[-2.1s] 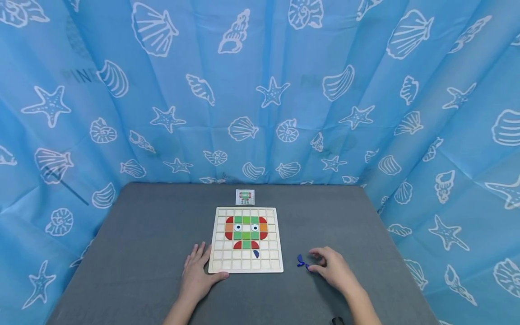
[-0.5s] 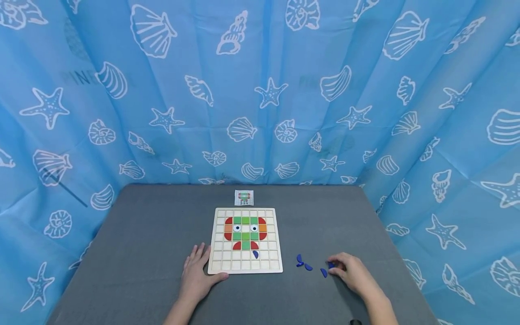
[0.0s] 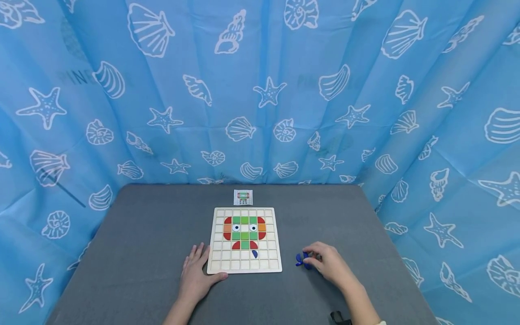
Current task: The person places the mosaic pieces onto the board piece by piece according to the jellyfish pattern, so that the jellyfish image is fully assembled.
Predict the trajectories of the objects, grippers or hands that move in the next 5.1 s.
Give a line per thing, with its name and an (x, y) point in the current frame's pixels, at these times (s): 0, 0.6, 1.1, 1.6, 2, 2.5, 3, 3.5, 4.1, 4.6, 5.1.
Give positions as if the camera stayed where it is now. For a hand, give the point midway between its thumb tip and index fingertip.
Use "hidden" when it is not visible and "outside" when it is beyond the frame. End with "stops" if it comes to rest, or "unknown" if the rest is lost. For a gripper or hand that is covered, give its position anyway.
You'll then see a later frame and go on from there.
blue semicircle mosaic piece: (306, 255) (275, 254) (257, 263) stops
blue semicircle mosaic piece: (323, 271) (323, 271) (323, 271) (323, 271) (323, 271) (323, 271) (323, 271) (323, 270) (323, 269) (317, 261) (295, 247)
right hand: (308, 256) (278, 256) (261, 264) (259, 267) (258, 266) (258, 265) (281, 260) (320, 268) (325, 271) (320, 262) (298, 249)

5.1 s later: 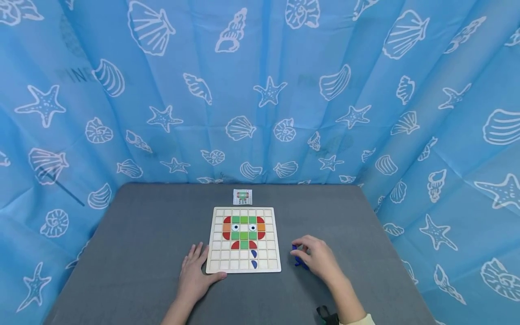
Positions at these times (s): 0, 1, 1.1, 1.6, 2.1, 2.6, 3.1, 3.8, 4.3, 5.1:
blue semicircle mosaic piece: (294, 247) (253, 247) (250, 248) (246, 252) stops
right hand: (297, 249) (254, 250) (251, 251) (247, 255) (249, 254) (278, 255) (311, 268) (313, 265) (314, 269) (313, 263)

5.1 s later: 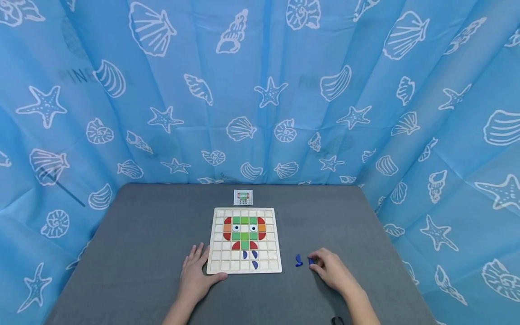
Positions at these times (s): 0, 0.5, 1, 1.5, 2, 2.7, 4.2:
blue semicircle mosaic piece: (312, 261) (295, 247) (261, 250) (247, 261) (246, 262) stops
right hand: (314, 263) (297, 249) (264, 252) (249, 263) (249, 265) (288, 256) (309, 262)

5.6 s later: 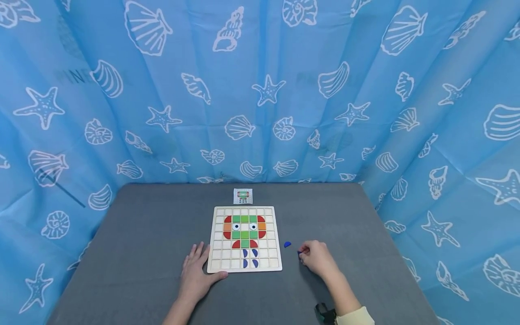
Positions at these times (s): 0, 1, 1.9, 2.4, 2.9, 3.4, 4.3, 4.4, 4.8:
blue semicircle mosaic piece: (300, 254) (301, 255) (267, 244) (241, 248) (236, 252) stops
right hand: (304, 254) (303, 258) (268, 245) (242, 250) (237, 254) (245, 250) (288, 246) (289, 247) (296, 244)

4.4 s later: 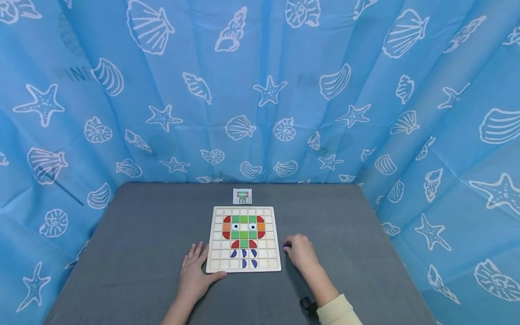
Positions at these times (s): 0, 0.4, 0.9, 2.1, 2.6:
blue semicircle mosaic piece: (287, 246) (289, 245) (291, 249) (281, 247) (263, 247)
right hand: (289, 247) (295, 244) (296, 254) (283, 248) (265, 248)

